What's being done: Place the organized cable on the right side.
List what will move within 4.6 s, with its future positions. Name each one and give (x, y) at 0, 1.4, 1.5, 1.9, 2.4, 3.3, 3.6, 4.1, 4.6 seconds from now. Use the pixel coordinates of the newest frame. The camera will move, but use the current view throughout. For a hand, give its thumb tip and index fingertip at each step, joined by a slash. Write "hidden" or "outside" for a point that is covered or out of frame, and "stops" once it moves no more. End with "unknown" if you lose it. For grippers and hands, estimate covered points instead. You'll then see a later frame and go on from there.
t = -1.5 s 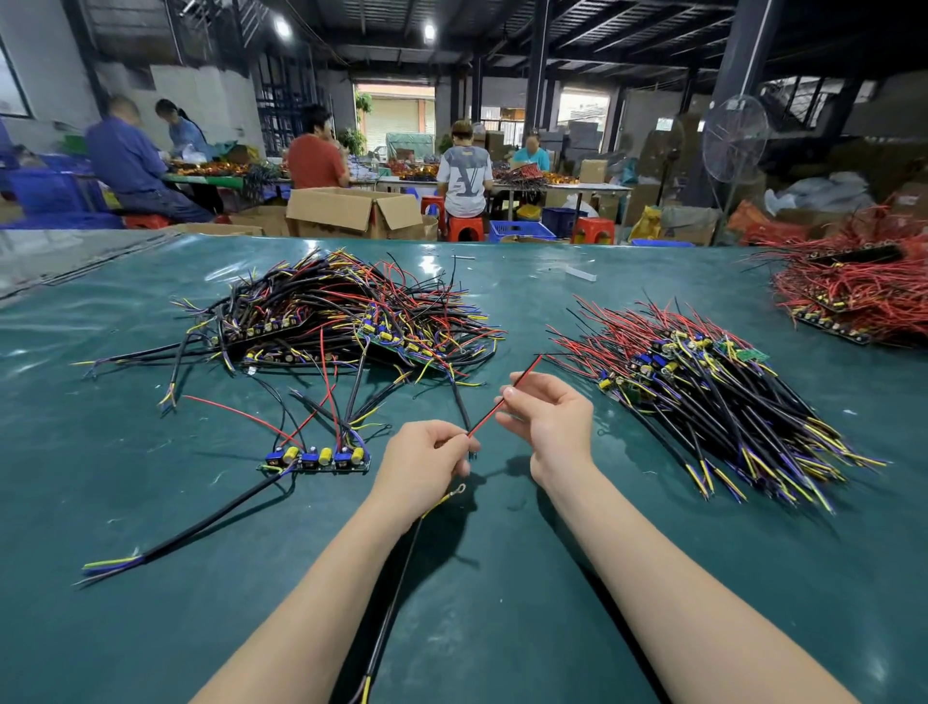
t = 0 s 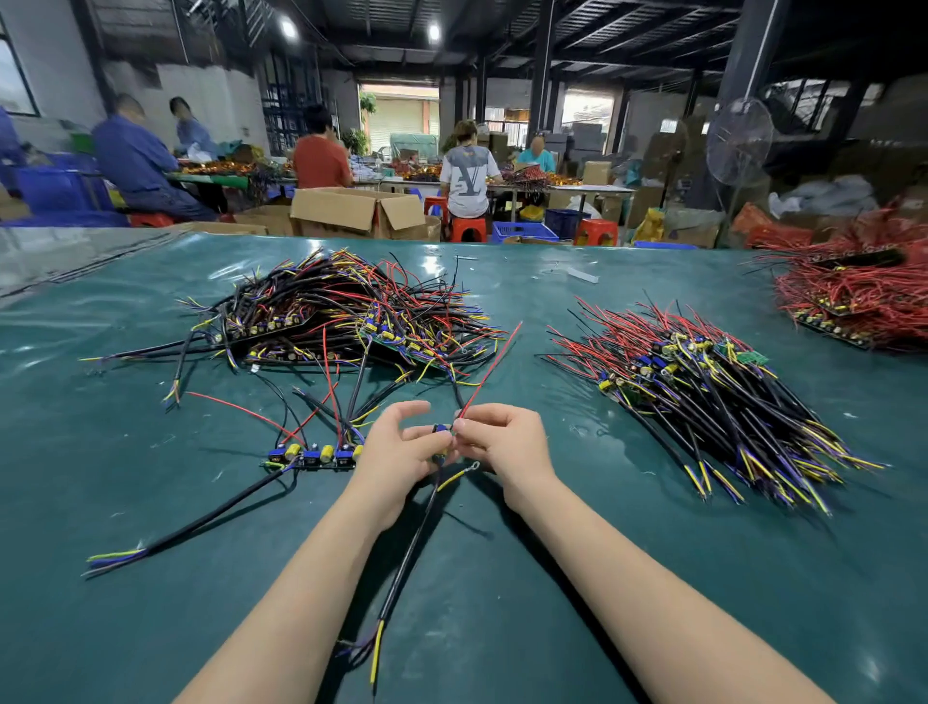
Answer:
black cable with small circuit board and red lead: (442, 443) (427, 419) (419, 413) (424, 404) (430, 405) (427, 399) (426, 398) (429, 409) (433, 384)
left hand: (446, 437)/(437, 406) (428, 406)/(419, 386) (419, 402)/(410, 384) (417, 399)/(404, 385) (427, 403)/(422, 389) (422, 394)/(410, 380) (422, 393)/(417, 380) (420, 395)/(426, 393) (446, 407)/(465, 408)
right hand: (452, 426)/(452, 421) (475, 421)/(473, 429) (444, 435)/(446, 427) (459, 423)/(477, 416) (452, 423)/(466, 418) (446, 434)/(458, 431) (445, 432)/(450, 443) (448, 443)/(449, 456) (446, 427)/(446, 438)

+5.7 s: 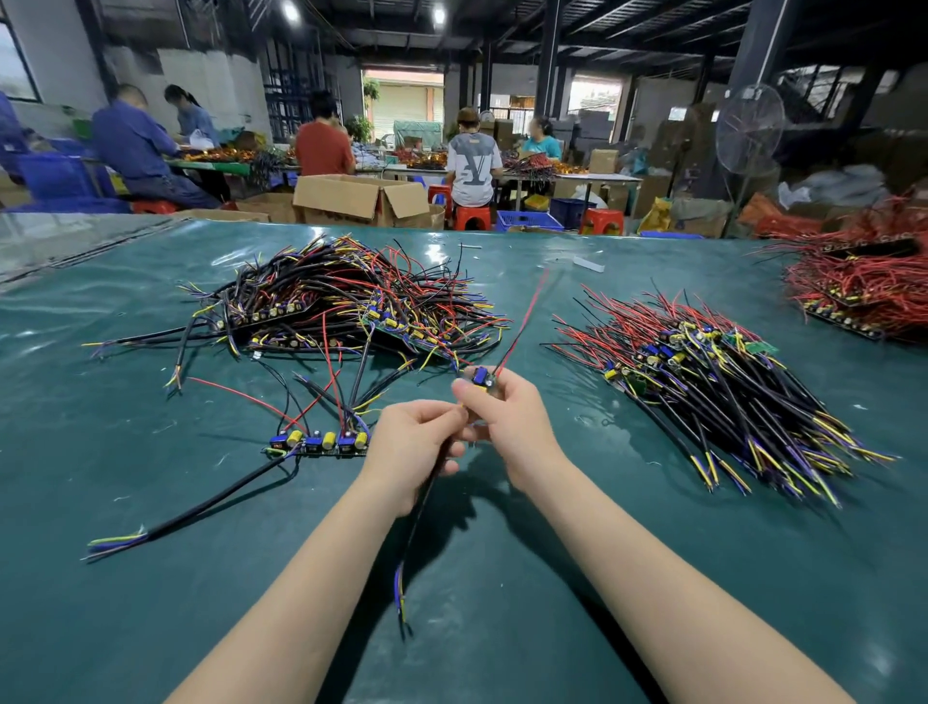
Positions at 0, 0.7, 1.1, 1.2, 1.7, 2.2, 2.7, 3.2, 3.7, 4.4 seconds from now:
black cable with small circuit board and red lead: (480, 385) (483, 404) (467, 385) (467, 384) (487, 375) (479, 372) (495, 360) (564, 350) (587, 370) (591, 370)
left hand: (465, 407)/(479, 417) (476, 426)/(481, 429) (457, 406)/(461, 407) (460, 400)/(468, 405) (472, 410)/(479, 412) (459, 405)/(469, 425) (474, 408)/(491, 415) (483, 455)/(497, 461) (468, 430)/(459, 455) (518, 449)/(521, 485)
right hand: (450, 381)/(461, 384) (462, 390)/(475, 394) (444, 395)/(439, 413) (447, 394)/(440, 412) (462, 385)/(461, 398) (461, 382)/(464, 401) (478, 366)/(484, 394) (546, 350)/(546, 374) (573, 366)/(571, 386) (574, 365)/(573, 382)

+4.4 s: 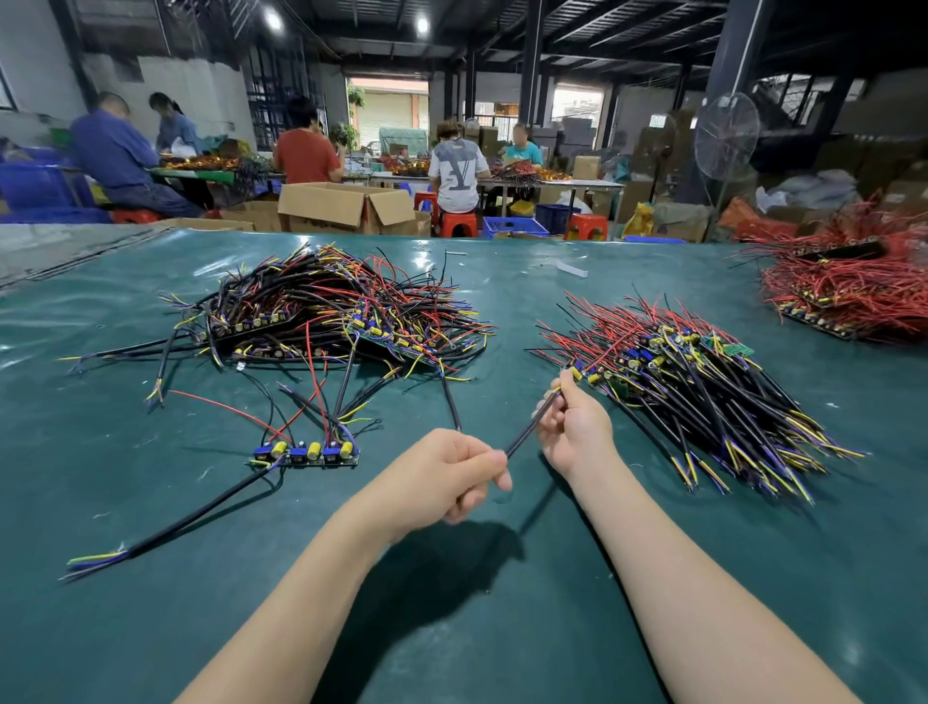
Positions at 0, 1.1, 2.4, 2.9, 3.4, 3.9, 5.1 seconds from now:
black cable with small circuit board and red lead: (571, 375) (561, 375) (583, 379) (580, 377) (587, 374) (572, 369) (595, 371)
left hand: (501, 454)/(504, 490) (468, 421)/(476, 439) (479, 461)/(482, 494) (484, 437)/(463, 484) (481, 443)/(476, 487) (509, 459)/(517, 494) (498, 440)/(489, 483)
right hand: (557, 369)/(555, 386) (553, 366)/(548, 384) (574, 368)/(568, 387) (569, 367)/(562, 387) (581, 360)/(572, 376) (561, 360)/(555, 381) (586, 357)/(579, 374)

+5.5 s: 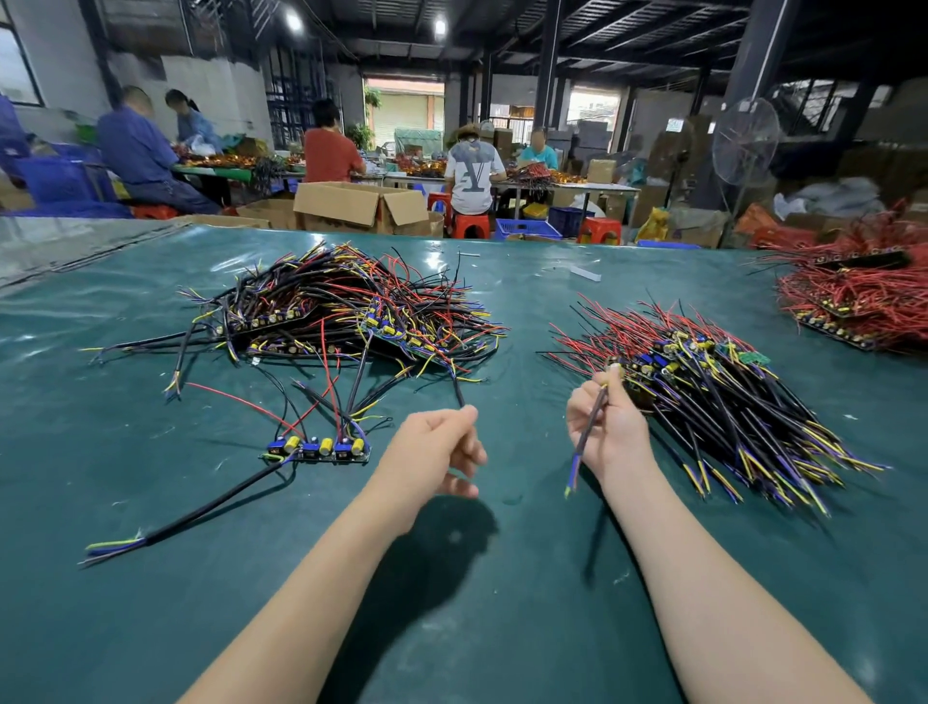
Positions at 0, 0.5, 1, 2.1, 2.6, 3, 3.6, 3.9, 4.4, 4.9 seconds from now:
black cable with small circuit board and red lead: (610, 376) (582, 372) (585, 380) (429, 412) (429, 409) (425, 410) (395, 378) (350, 367) (294, 362) (322, 364)
left hand: (477, 409)/(477, 453) (540, 453)/(544, 488) (551, 496)/(547, 532) (425, 397)/(431, 405) (440, 402)/(439, 408) (430, 393)/(432, 402) (408, 381)/(424, 397) (360, 364)/(369, 378) (310, 354)/(319, 368) (329, 349)/(347, 367)
right hand: (610, 363)/(608, 384) (577, 361)/(570, 383) (584, 370)/(577, 390) (437, 431)/(443, 432) (441, 437)/(454, 439) (430, 422)/(446, 440) (419, 420)/(427, 457) (408, 468)/(415, 493) (407, 437)/(419, 458) (414, 434)/(424, 502)

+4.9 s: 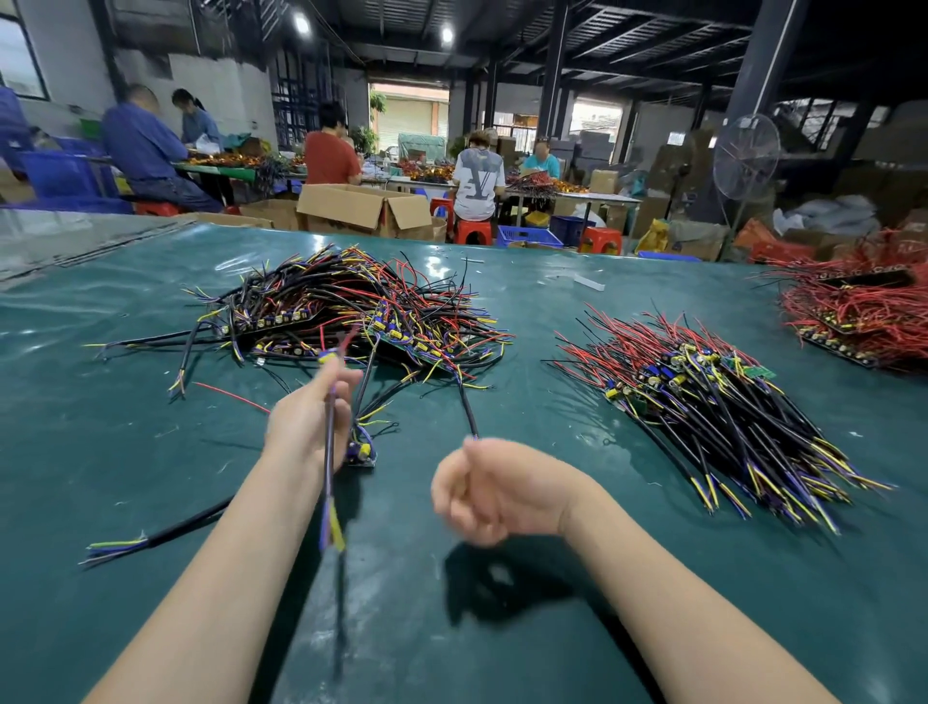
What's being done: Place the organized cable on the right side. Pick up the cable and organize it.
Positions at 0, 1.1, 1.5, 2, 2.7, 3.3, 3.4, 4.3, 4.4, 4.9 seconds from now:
black cable with small circuit board and red lead: (331, 366) (499, 436) (469, 401) (645, 293) hidden hidden hidden hidden hidden hidden
black cable with small circuit board and red lead: (355, 453) (355, 453) (355, 453) hidden hidden (455, 439) (461, 444) (480, 414) (474, 412) (492, 420)
strip of joined circuit boards with cables: (306, 451) (306, 451) (306, 451) (306, 451) (306, 451) (420, 447) (424, 450) (423, 415) (418, 414) (350, 439)
left hand: (337, 351)/(355, 370) (508, 467)/(505, 487) (465, 425)/(475, 442) (494, 433)/(501, 426) (428, 416)/(436, 399) (445, 450)/(442, 413) (449, 464)/(444, 423) (453, 421)/(459, 407) (451, 417)/(457, 404) (406, 412)/(409, 397)
right hand: (425, 440)/(435, 510) (627, 401)/(621, 399) (447, 400)/(473, 404) (635, 285)/(643, 286) (552, 386)/(549, 372) (441, 434)/(453, 437) (440, 449)/(458, 436) (474, 419)/(480, 408) (472, 416)/(478, 404) (490, 404)/(494, 406)

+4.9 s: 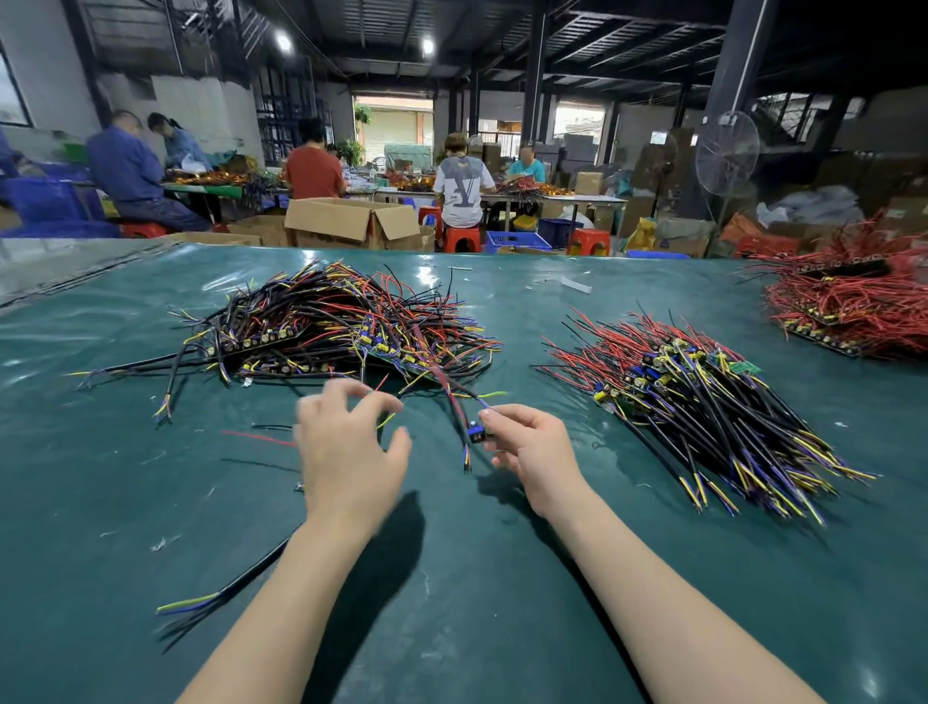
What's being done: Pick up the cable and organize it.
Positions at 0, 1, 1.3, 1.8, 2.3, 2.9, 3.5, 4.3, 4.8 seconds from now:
black cable with small circuit board and red lead: (477, 431) (449, 441) (439, 447) (443, 464) (438, 464) (443, 476) (438, 472) (461, 469) (461, 465)
left hand: (393, 427)/(396, 412) (444, 430)/(447, 428) (439, 440)/(444, 431) (450, 453)/(450, 451) (448, 431)/(449, 447) (446, 458)/(458, 470) (449, 454)/(469, 463) (466, 465)/(478, 461) (465, 460)/(477, 448)
right hand: (477, 414)/(480, 417) (454, 417)/(463, 431) (451, 427)/(455, 428) (457, 434)/(455, 425) (456, 425)/(454, 424) (463, 431)/(460, 418) (503, 400)/(506, 393) (558, 373)/(558, 374) (542, 377)/(528, 392)

